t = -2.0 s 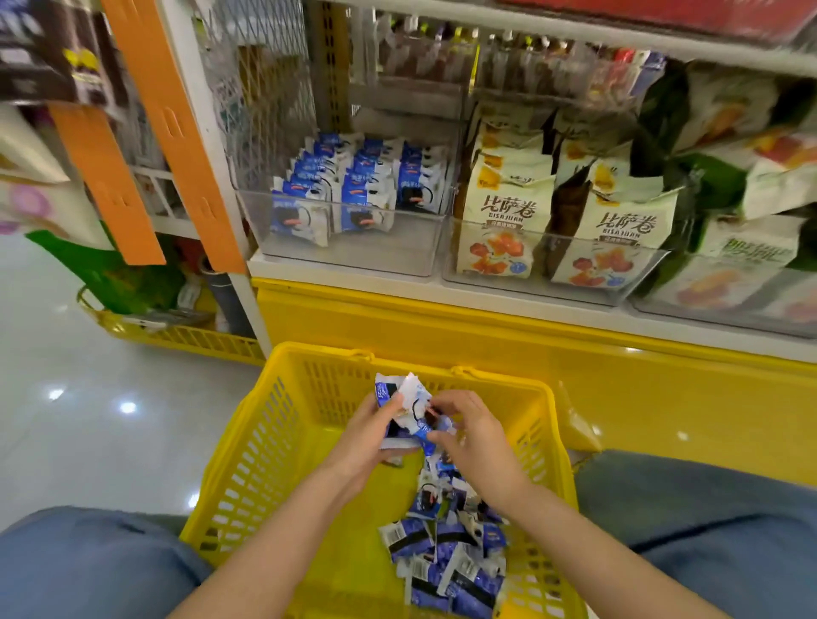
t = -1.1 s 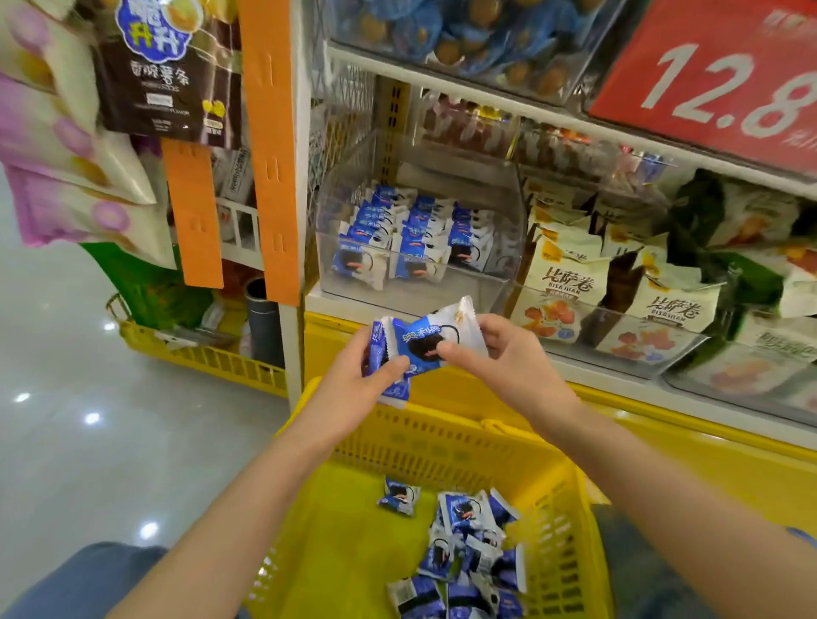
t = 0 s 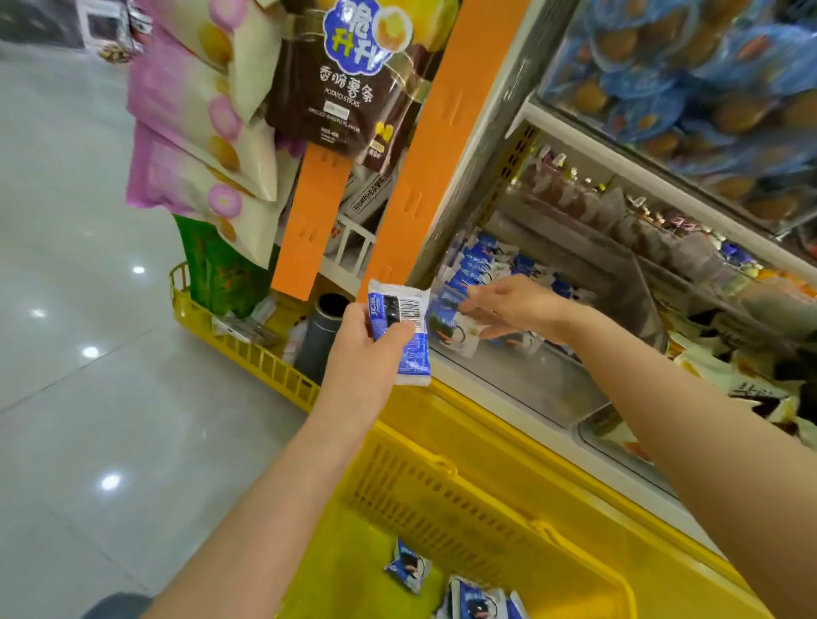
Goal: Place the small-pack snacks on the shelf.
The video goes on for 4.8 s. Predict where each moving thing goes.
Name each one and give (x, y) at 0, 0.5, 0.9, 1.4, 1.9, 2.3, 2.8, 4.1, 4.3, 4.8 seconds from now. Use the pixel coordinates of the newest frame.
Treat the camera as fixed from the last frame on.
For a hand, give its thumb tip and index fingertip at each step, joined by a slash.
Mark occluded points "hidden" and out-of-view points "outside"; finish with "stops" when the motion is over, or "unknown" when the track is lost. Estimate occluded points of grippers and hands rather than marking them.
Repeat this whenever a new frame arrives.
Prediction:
blue-white Oreo snack packet: (401, 332) (479, 368) (497, 416) (532, 402) (598, 330) (531, 320) (516, 333) (506, 343) stops
left hand: (406, 315)/(398, 302) (476, 362)/(479, 330) (501, 378)/(520, 388) (538, 412)/(524, 378) (563, 372)/(555, 334) (510, 319)/(507, 315) (510, 316)/(503, 320) outside outside outside
right hand: (464, 291)/(462, 310) (498, 337)/(485, 324) (492, 465)/(489, 417) (554, 423)/(549, 396) (606, 326)/(602, 314) (534, 328)/(535, 303) (508, 331)/(506, 314) outside outside outside

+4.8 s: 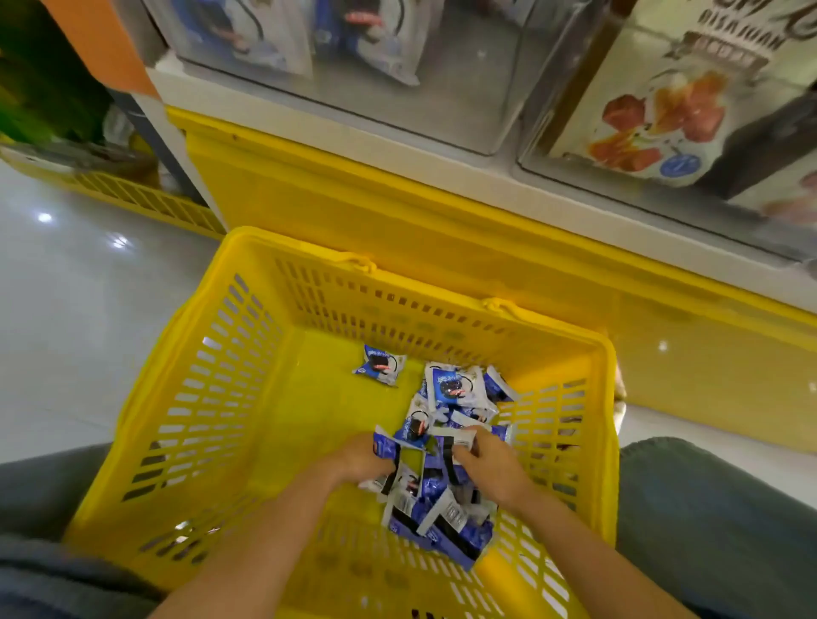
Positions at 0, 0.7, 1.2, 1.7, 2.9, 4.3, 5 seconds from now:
blue-white Oreo snack packet: (451, 456) (449, 402) (475, 374) outside outside outside outside
blue-white Oreo snack packet: (396, 462) (405, 394) (394, 363) (263, 192) outside (238, 126) (314, 79)
left hand: (394, 467)/(392, 463) (429, 368)/(452, 369) (448, 367)/(437, 313) (309, 153)/(317, 99) outside outside (303, 29)/outside
right hand: (454, 439)/(457, 447) (428, 451)/(417, 403) (479, 362)/(463, 352) outside outside (235, 41)/outside (320, 111)/(324, 57)

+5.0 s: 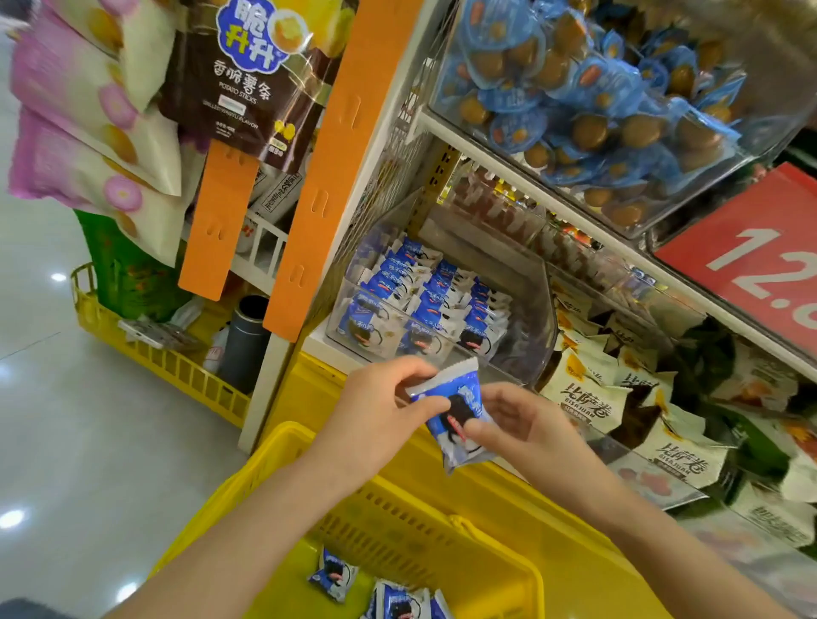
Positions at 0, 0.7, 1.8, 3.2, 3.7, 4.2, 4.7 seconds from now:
blue-white Oreo snack packet: (456, 411) (482, 326) (479, 344) stops
blue-white Oreo snack packet: (402, 604) (402, 604) (402, 604) (328, 579) outside outside (352, 558)
left hand: (451, 393)/(453, 374) (424, 315)/(424, 319) (390, 406)/(399, 392) (333, 562)/(312, 544) (339, 614)/(336, 601) outside (411, 587)/(408, 557)
right hand: (464, 426)/(452, 399) (485, 334)/(496, 314) (460, 451)/(451, 421) (349, 567)/(345, 563) outside outside outside/(440, 593)

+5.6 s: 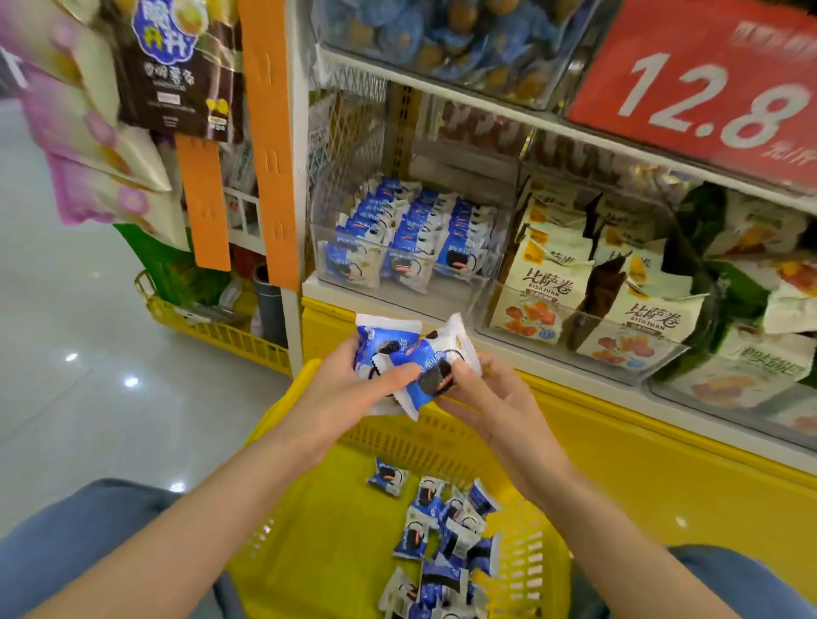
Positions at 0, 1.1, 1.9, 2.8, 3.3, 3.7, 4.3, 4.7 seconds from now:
blue-white Oreo snack packet: (383, 354) (345, 232) (388, 261) (410, 262) (406, 281) stops
blue-white Oreo snack packet: (431, 365) (449, 263) hidden hidden hidden (457, 275) stops
left hand: (417, 366)/(402, 341) (352, 226)/(354, 218) (399, 278)/(395, 256) (373, 232)/(378, 237) (373, 234)/(377, 241) (352, 315)/(358, 313) (281, 404)/(278, 409) (279, 407)/(276, 406)
right hand: (449, 367)/(443, 352) (446, 265)/(443, 253) (398, 259)/(396, 233) (411, 264)/(414, 256) (402, 241)/(399, 244) (410, 357)/(408, 346) (411, 592)/(412, 570) (419, 584)/(423, 589)

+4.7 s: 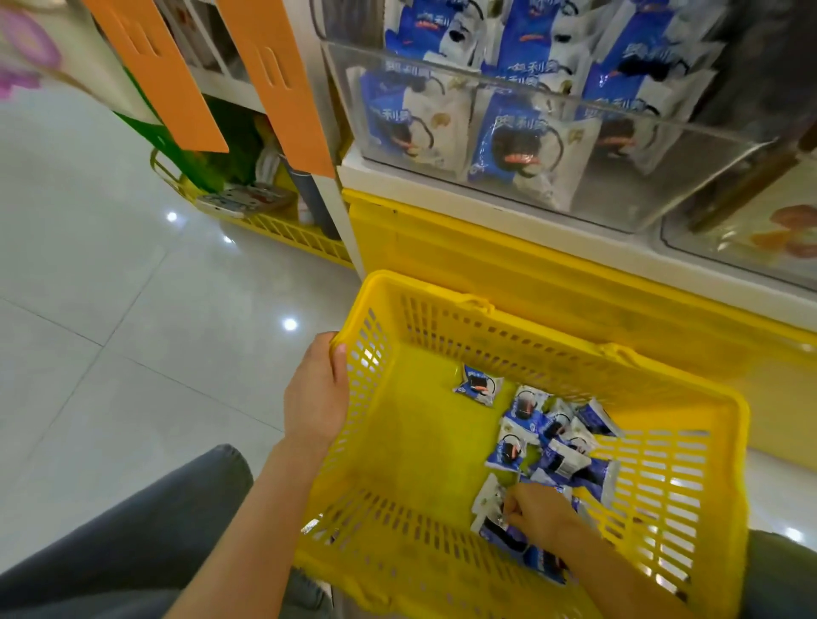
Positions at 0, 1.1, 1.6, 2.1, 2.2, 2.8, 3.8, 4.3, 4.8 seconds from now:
blue-white Oreo snack packet: (534, 500) (456, 472) (450, 455) (465, 335) (466, 288) (400, 149) (416, 155) (516, 80) (485, 146)
blue-white Oreo snack packet: hidden (543, 542) (513, 448) (553, 393) (587, 338) (649, 75) (615, 161) hidden hidden
left hand: (340, 342)/(337, 335) (470, 472)/(466, 454) (464, 451)/(457, 442) (488, 330)/(487, 314) (483, 276)/(486, 265) (379, 111)/(371, 76) (390, 119)/(386, 82) (437, 135)/(438, 114) (451, 97)/(468, 70)
right hand: (518, 510)/(525, 523) (542, 549)/(543, 526) (514, 437)/(523, 439) (552, 387)/(539, 360) (583, 321)/(580, 297) (642, 88)/(657, 51) (605, 123)/(602, 111) (489, 110)/outside (545, 105)/(533, 26)

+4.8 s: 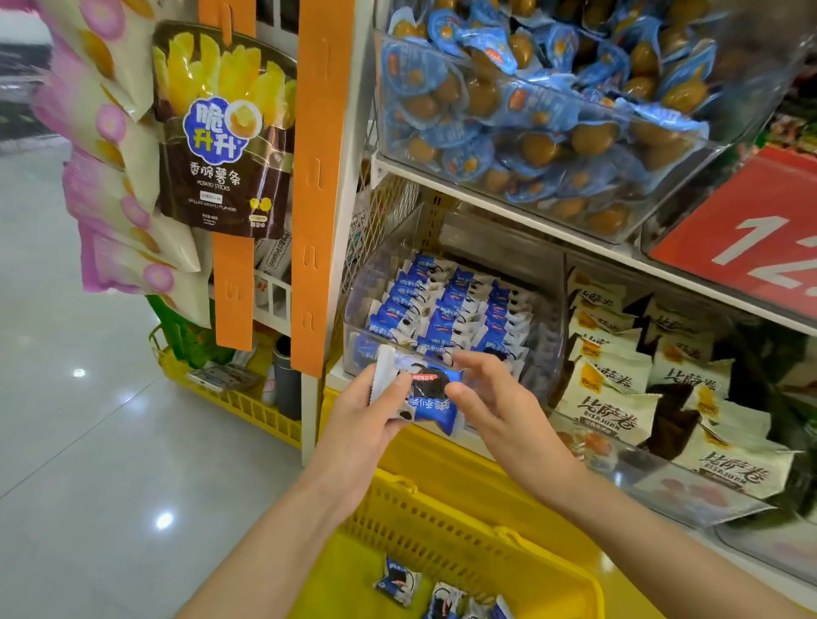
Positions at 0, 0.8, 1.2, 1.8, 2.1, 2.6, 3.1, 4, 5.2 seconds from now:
blue-white Oreo snack packet: (419, 389) (437, 301) (458, 250) (440, 247) (434, 260) (434, 260) (434, 260) hidden hidden
blue-white Oreo snack packet: (444, 602) (444, 602) (444, 602) (444, 602) (444, 602) (444, 602) (444, 602) (420, 603) outside
left hand: (408, 374)/(413, 356) (410, 302)/(408, 263) (399, 329)/(397, 345) (398, 334)/(398, 343) (396, 335)/(397, 345) (367, 422)/(375, 414) (279, 520)/(279, 514) (279, 522)/(281, 506) outside/(361, 612)
right hand: (441, 383)/(437, 356) (440, 302)/(440, 296) (460, 249)/(469, 255) (442, 244)/(451, 252) (452, 259)/(471, 254) (459, 439)/(451, 414) outside/(451, 618) (417, 605)/(437, 594) outside

